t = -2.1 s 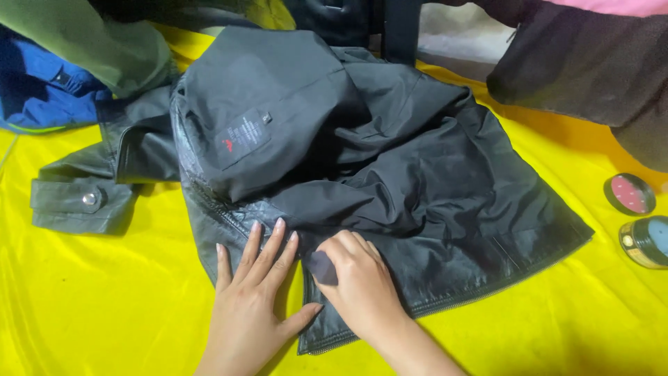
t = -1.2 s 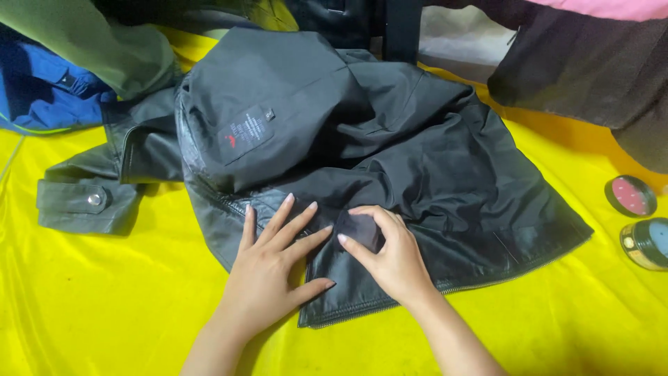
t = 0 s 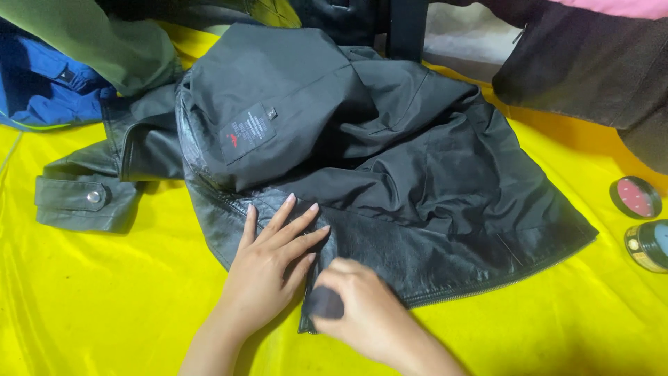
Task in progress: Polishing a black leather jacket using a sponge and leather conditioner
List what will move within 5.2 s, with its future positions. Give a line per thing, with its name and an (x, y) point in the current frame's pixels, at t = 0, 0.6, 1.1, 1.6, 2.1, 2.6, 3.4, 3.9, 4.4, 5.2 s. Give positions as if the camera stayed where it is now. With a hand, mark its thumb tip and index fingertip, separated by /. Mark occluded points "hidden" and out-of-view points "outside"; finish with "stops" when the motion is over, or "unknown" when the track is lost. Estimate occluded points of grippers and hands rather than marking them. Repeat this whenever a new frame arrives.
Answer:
dark polishing sponge: (325, 303) (322, 304) (352, 281) (320, 331) (329, 320) (342, 287) (332, 302) (331, 262) (335, 322) (329, 278)
right hand: (313, 322)/(321, 307) (312, 316)/(319, 296) (335, 291)/(345, 267) (316, 337)/(304, 317) (321, 332)/(320, 315) (327, 302)/(333, 263) (315, 323)/(317, 299) (321, 265)/(325, 246) (322, 336)/(321, 316) (321, 287)/(319, 269)

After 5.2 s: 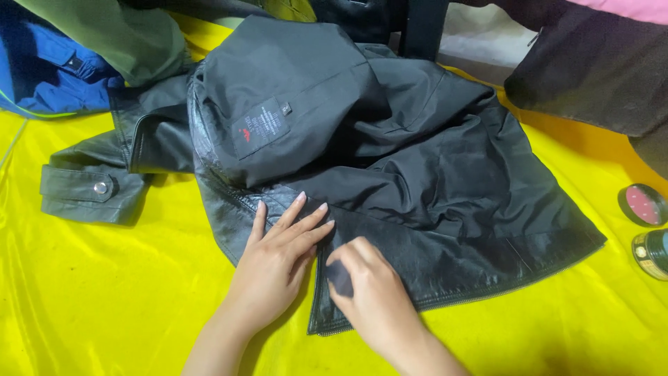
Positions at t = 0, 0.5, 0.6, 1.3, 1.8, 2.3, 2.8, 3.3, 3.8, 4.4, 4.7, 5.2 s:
dark polishing sponge: (339, 278) (334, 318) (334, 320) (326, 344) (323, 338) (361, 306) (370, 307) (350, 326) (350, 325) (359, 283) (351, 247) (353, 263)
left hand: (311, 250)/(334, 227) (335, 269)/(338, 229) (334, 280)/(338, 229) (331, 282)/(337, 230) (331, 282)/(338, 229) (324, 261)/(336, 230) (326, 269)/(339, 238) (326, 275)/(341, 244) (326, 276)/(341, 244) (328, 268)/(326, 250) (329, 270)/(323, 254) (328, 271)/(324, 255)
right hand: (331, 286)/(329, 268) (327, 332)/(322, 310) (324, 337)/(317, 308) (337, 350)/(319, 332) (322, 347)/(314, 324) (346, 308)/(346, 297) (356, 315)/(355, 302) (344, 335)/(338, 321) (344, 336)/(341, 322) (348, 296)/(346, 279) (339, 254)/(339, 238) (345, 270)/(343, 256)

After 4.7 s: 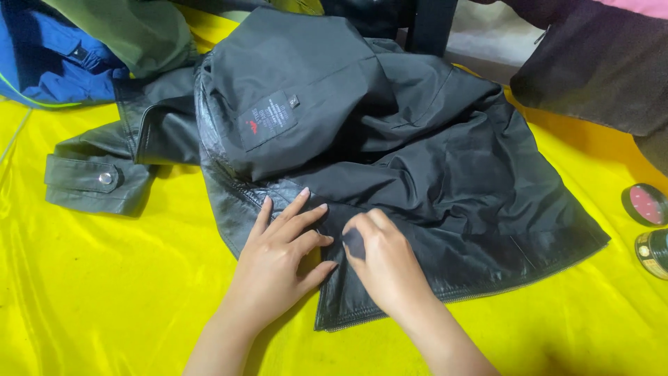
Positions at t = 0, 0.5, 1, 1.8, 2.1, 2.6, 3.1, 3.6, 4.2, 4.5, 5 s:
dark polishing sponge: (355, 243) (357, 259) (367, 285) (344, 215) (324, 206) (383, 223) (322, 206) (410, 234) (329, 206) (353, 217) (485, 234)
left hand: (333, 265)/(328, 249) (332, 266)/(329, 250) (331, 264)/(338, 224) (334, 265)/(330, 236) (333, 265)/(327, 238) (333, 264)/(332, 235) stops
right hand: (343, 249)/(343, 234) (349, 266)/(347, 252) (355, 296)/(353, 280) (331, 216)/(338, 199) (313, 207)/(315, 193) (374, 225)/(376, 211) (312, 209)/(314, 192) (400, 237)/(402, 225) (321, 207)/(322, 195) (344, 219)/(343, 207) (476, 233)/(478, 224)

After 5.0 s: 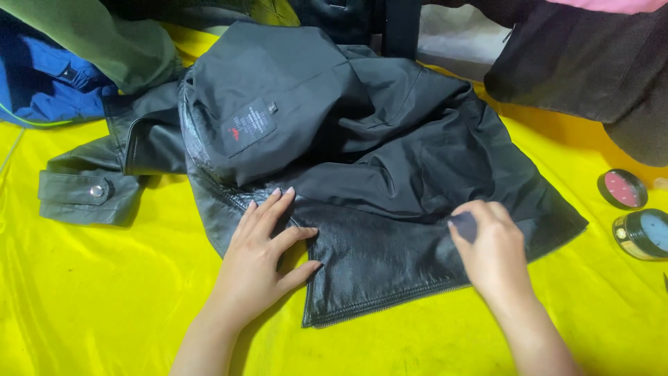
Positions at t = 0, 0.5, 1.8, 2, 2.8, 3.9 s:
dark polishing sponge: (463, 226) (437, 266) (505, 190) (505, 187) (494, 218) (587, 230)
left hand: (318, 265)/(316, 237) (374, 269)/(379, 253) (467, 276)/(471, 234) (468, 277)/(468, 234) (445, 282)/(435, 235) (388, 289)/(354, 236)
right hand: (455, 225)/(456, 216) (421, 273)/(421, 252) (490, 187)/(489, 168) (490, 182)/(489, 165) (474, 219)/(490, 197) (572, 225)/(591, 215)

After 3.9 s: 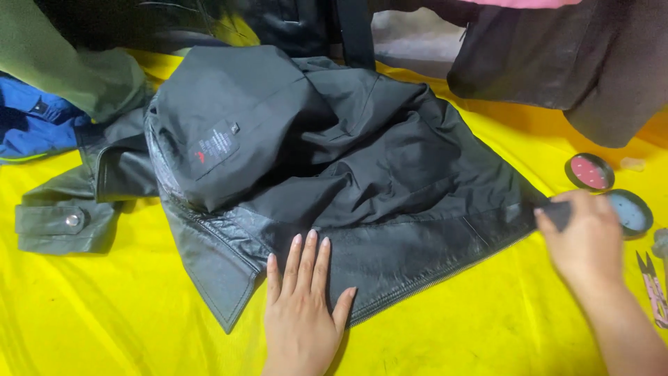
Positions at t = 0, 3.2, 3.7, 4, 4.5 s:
dark polishing sponge: (554, 215) (594, 203) (346, 278) (349, 277) (338, 275)
left hand: (364, 288)/(328, 239) (294, 255)/(293, 224) (303, 285)/(301, 220) (305, 293)/(303, 226) (305, 293)/(302, 225)
right hand: (540, 211)/(557, 200) (537, 222)/(560, 191) (332, 295)/(330, 260) (334, 288)/(330, 267) (328, 286)/(325, 259)

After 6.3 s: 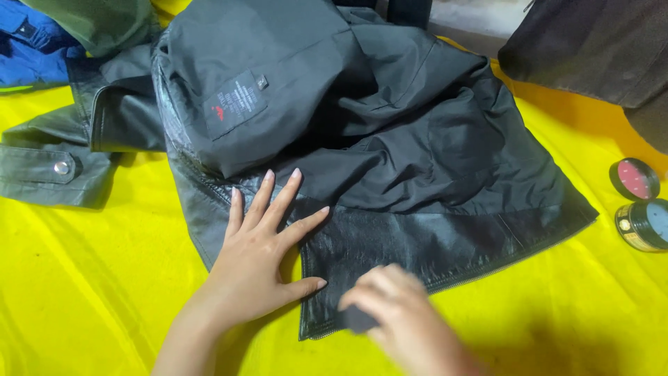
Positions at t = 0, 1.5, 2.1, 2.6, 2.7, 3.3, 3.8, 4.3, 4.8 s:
dark polishing sponge: (360, 317) (348, 237) (365, 213) (356, 214) (373, 217) (407, 227) (375, 243) (361, 248) (369, 248)
left hand: (322, 284)/(328, 213) (323, 283)/(324, 205) (323, 284)/(323, 203) (323, 284)/(323, 202) (323, 284)/(323, 202) (325, 283)/(323, 202) (326, 283)/(322, 202) (326, 281)/(323, 202) (326, 264)/(322, 203)
right hand: (379, 329)/(347, 306) (345, 240)/(343, 224) (351, 222)/(353, 204) (348, 218)/(352, 202) (364, 219)/(369, 204) (397, 227)/(410, 215) (362, 243)/(366, 231) (354, 248)/(362, 232) (357, 251)/(362, 239)

